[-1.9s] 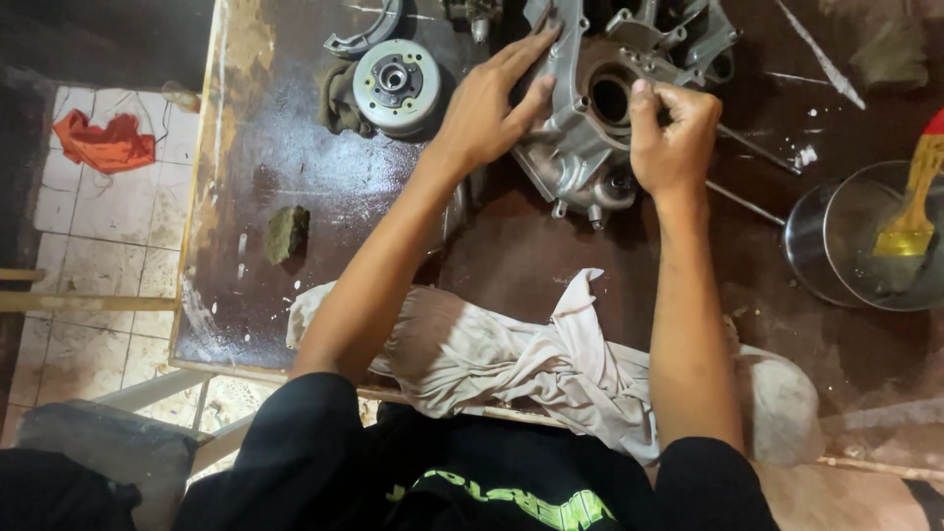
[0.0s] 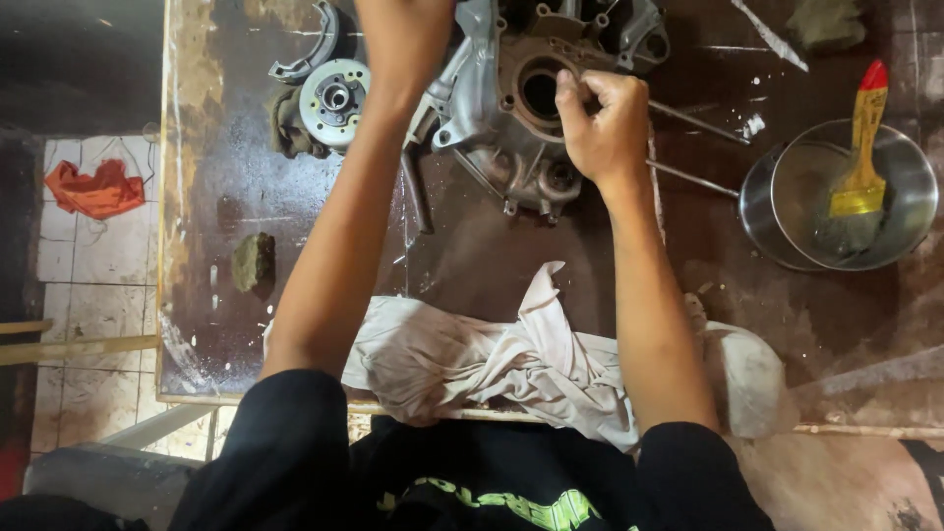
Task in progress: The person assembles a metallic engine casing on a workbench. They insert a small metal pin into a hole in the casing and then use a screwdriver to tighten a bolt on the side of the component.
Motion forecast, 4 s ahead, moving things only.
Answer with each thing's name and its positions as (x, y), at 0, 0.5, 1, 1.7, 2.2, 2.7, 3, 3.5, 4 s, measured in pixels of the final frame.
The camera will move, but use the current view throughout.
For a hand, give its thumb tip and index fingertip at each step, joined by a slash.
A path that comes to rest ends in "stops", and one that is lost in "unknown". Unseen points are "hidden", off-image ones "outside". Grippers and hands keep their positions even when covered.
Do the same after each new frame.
silver metal engine casing: (528, 100) (519, 129) (510, 136) stops
flat gray sharpening stone: (587, 97) hidden hidden (743, 109) (621, 102) (602, 111) (615, 100) (604, 104) (600, 115)
right hand: (558, 76)/(580, 108) (672, 87)/(734, 34) (889, 216)/(908, 206) (709, 123)/(729, 108) (613, 116)/(641, 106) (601, 138)/(625, 126) (605, 111)/(639, 110) (611, 119)/(648, 123) (607, 122)/(642, 132)

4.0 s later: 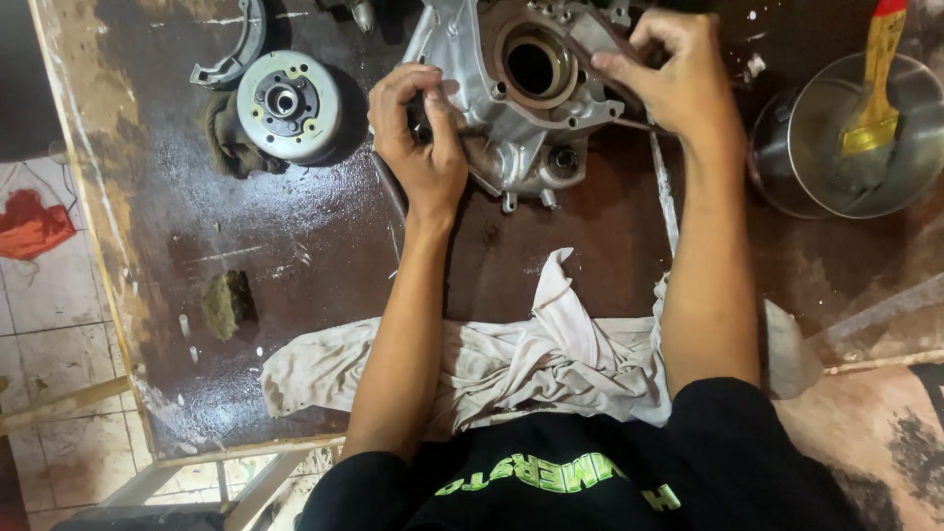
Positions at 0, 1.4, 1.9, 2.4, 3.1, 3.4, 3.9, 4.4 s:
flat gray sharpening stone: (602, 41) hidden (674, 35) (618, 49) (617, 45) (632, 31) (612, 41) (610, 34)
right hand: (611, 48)/(653, 54) (613, 60)/outside (606, 55)/outside (626, 62)/(645, 58) (611, 58)/(629, 66) (624, 40)/(645, 34) (608, 51)/(635, 44) (604, 48)/(633, 52)

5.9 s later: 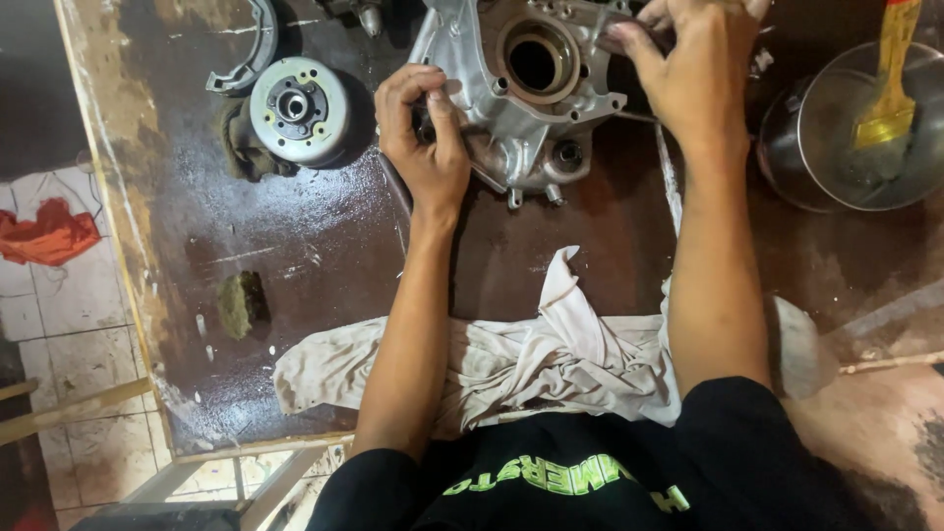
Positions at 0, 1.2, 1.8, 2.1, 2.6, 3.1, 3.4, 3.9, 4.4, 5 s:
flat gray sharpening stone: (617, 34) (628, 41) (615, 67) (638, 46) (628, 53) (639, 16) (637, 24) (627, 70) (657, 47) (626, 8)
right hand: (618, 42)/(639, 42) (627, 36)/(643, 29) (611, 53)/(632, 54) (637, 46)/(658, 43) (628, 67)/(647, 64) (646, 25)/(658, 13) (650, 20)/(648, 15) (628, 98)/(603, 59) (658, 63)/(648, 42) (634, 30)/(618, 4)

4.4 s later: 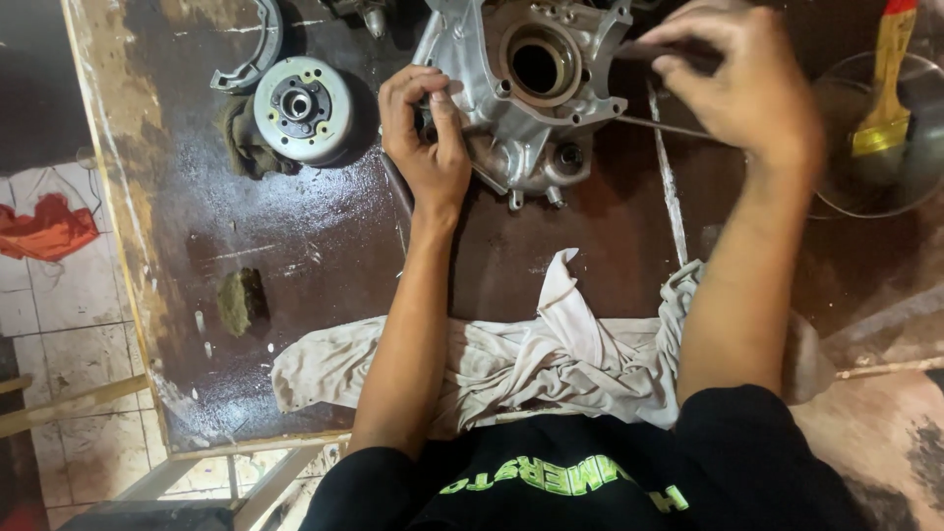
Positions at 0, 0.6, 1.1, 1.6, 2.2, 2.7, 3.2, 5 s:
flat gray sharpening stone: (664, 53) (634, 15) (626, 46) (607, 65) (666, 32) (645, 35) (666, 37) hidden
right hand: (664, 69)/(655, 48) (641, 36)/(626, 11) (616, 64)/(607, 24) (622, 72)/(604, 40) (647, 58)/(653, 28) (636, 40)/(661, 25) (644, 39)/(667, 20) (891, 138)/(895, 138)

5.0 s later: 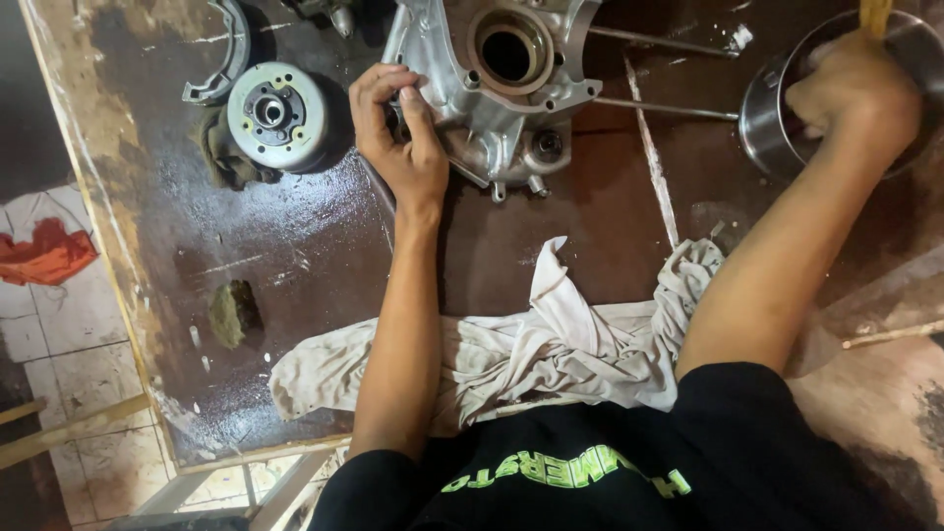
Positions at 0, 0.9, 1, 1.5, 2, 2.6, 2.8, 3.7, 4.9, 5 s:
flat gray sharpening stone: hidden (573, 3) outside (585, 27) (582, 3) (593, 37) (599, 0) (625, 50) (613, 77) (614, 72)
right hand: (874, 99)/(878, 99) (589, 24)/outside (592, 15)/outside (623, 30)/(594, 18) (589, 24)/outside (606, 51)/(581, 20) (587, 29)/(579, 4) (588, 79)/(575, 57) (584, 89)/(573, 73) (585, 90)/(574, 75)

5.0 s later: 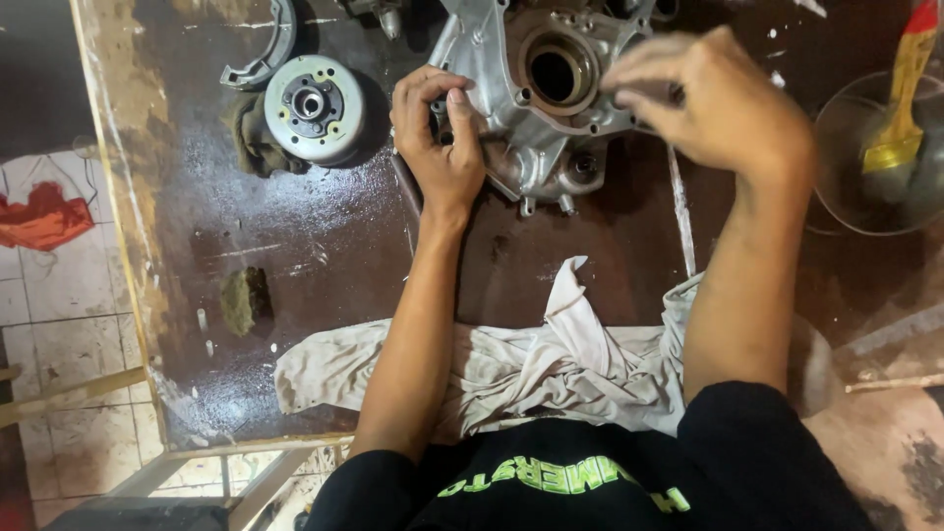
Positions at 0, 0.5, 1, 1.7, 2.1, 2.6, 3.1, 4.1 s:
flat gray sharpening stone: (652, 91) (648, 84) (677, 83) (661, 78) (661, 69) (672, 52) (674, 47) (642, 46)
right hand: (621, 106)/(612, 90) (634, 96)/(621, 74) (668, 77)/(670, 54) (624, 75)/(662, 67) (633, 71)/(667, 65) (632, 68)/(657, 61) (641, 62)/(657, 51) (640, 66)/(647, 53)

